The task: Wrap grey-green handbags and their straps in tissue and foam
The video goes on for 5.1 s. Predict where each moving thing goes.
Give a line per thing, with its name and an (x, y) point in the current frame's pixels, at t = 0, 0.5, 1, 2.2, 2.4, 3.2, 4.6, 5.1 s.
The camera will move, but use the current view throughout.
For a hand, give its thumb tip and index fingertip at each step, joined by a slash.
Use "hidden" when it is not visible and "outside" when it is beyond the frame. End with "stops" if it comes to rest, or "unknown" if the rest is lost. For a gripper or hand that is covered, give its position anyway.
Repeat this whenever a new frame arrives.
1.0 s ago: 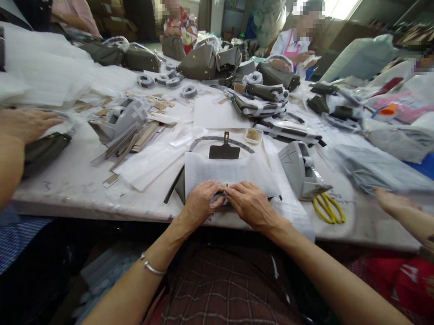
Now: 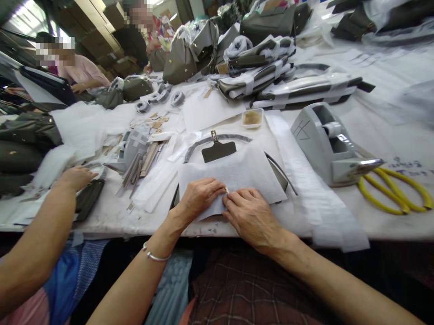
left hand: (223, 190)/(224, 190) (221, 189)/(222, 191) (216, 186)/(219, 188) (235, 253)/(244, 254) (220, 249)/(219, 248) (153, 232)/(154, 231) (233, 215)/(230, 199) (233, 215)/(227, 195)
right hand: (224, 212)/(224, 205) (224, 210)/(223, 202) (223, 209)/(222, 200) (224, 210)/(224, 202) (224, 211)/(224, 201) (225, 212)/(224, 202) (223, 187)/(232, 193) (213, 193)/(223, 194)

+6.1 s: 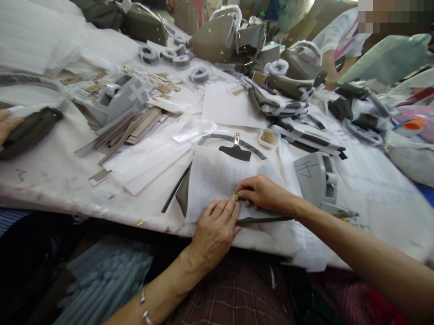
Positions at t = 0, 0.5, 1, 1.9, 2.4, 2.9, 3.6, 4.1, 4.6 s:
white foam wrapping sheet: (233, 183) (233, 185) (234, 186) (227, 186) (227, 186) (227, 186) (227, 186) (235, 188) (242, 189)
left hand: (240, 225)/(240, 204) (241, 226)/(241, 205) (240, 227)/(240, 205) (239, 224)/(240, 204) (235, 222)/(239, 204) (234, 221)/(238, 205) (234, 220)/(239, 205) (225, 208)/(233, 201) (241, 196)/(237, 197)
right hand: (238, 194)/(237, 200) (239, 194)/(236, 201) (237, 199)/(236, 200) (246, 185)/(245, 187) (229, 188)/(235, 193) (236, 198)/(236, 200) (245, 240)/(254, 238) (238, 201)/(237, 202) (239, 202)/(237, 201)

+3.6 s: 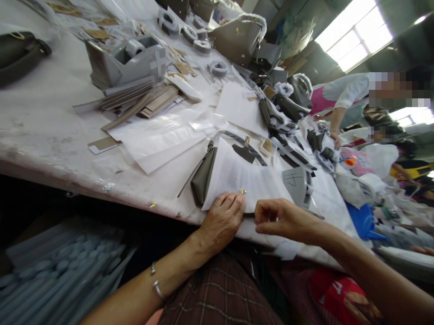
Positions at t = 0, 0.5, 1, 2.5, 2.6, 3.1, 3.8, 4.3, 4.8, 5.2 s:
left hand: (242, 212)/(247, 200) (240, 200)/(246, 195) (250, 192)/(244, 192) (242, 190)/(240, 193) (242, 190)/(241, 193) (241, 191)/(240, 194) (241, 190)/(240, 192) (249, 178)/(247, 180) (167, 215)/(159, 215) (179, 205)/(179, 206)
right hand: (258, 229)/(264, 228) (245, 196)/(243, 197) (246, 197)/(243, 196) (246, 196)/(243, 197) (246, 196)/(243, 197) (246, 196)/(243, 196) (246, 196)/(243, 196) (246, 195)/(242, 196) (251, 204)/(245, 199) (249, 199)/(245, 198)

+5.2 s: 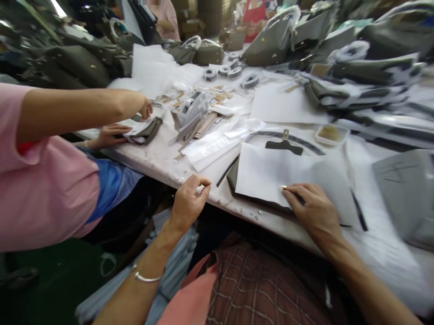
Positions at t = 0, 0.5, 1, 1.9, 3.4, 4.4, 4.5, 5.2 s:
left hand: (208, 185)/(209, 186) (272, 203)/(279, 195) (270, 204)/(278, 196) (276, 181)/(280, 184) (279, 182)/(280, 185) (275, 172)/(275, 176) (264, 172)/(266, 174) (250, 182)/(254, 184)

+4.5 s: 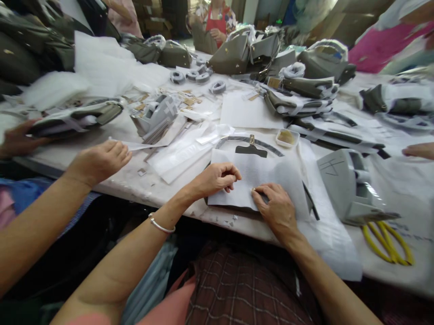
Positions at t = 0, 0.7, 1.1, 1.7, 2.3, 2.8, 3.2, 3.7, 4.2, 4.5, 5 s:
left hand: (236, 180)/(238, 181) (222, 193)/(227, 194) (243, 182)/(248, 186) (251, 185)/(252, 190) (251, 186)/(249, 191) (252, 187)/(250, 189) (246, 176)/(247, 180) (147, 197)/(153, 204) (173, 191)/(173, 194) (257, 194)/(268, 188) (249, 195)/(255, 191)
right hand: (255, 191)/(254, 193) (254, 192)/(254, 193) (255, 192)/(253, 191) (256, 192)/(253, 190) (256, 191)/(254, 190) (256, 190)/(254, 190) (255, 191)/(254, 192) (255, 194)/(255, 193) (255, 191)/(254, 192) (256, 192)/(254, 192) (256, 162)/(248, 160)

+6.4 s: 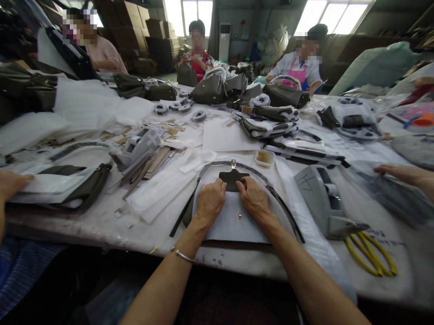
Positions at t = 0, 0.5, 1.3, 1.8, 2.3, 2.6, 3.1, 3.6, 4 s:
left hand: (224, 183)/(222, 186) (234, 204)/(234, 200) (208, 183)/(209, 178) (236, 195)/(230, 187) (213, 182)/(215, 176) (219, 182)/(221, 177) (228, 190)/(225, 197) stops
right hand: (239, 182)/(241, 181) (239, 183)/(247, 169) (253, 172)/(245, 180) (242, 178)/(244, 173) (244, 176)/(248, 187) (237, 185)/(244, 190) (242, 195)/(240, 195) (233, 202)/(236, 204) (235, 209)/(236, 208)

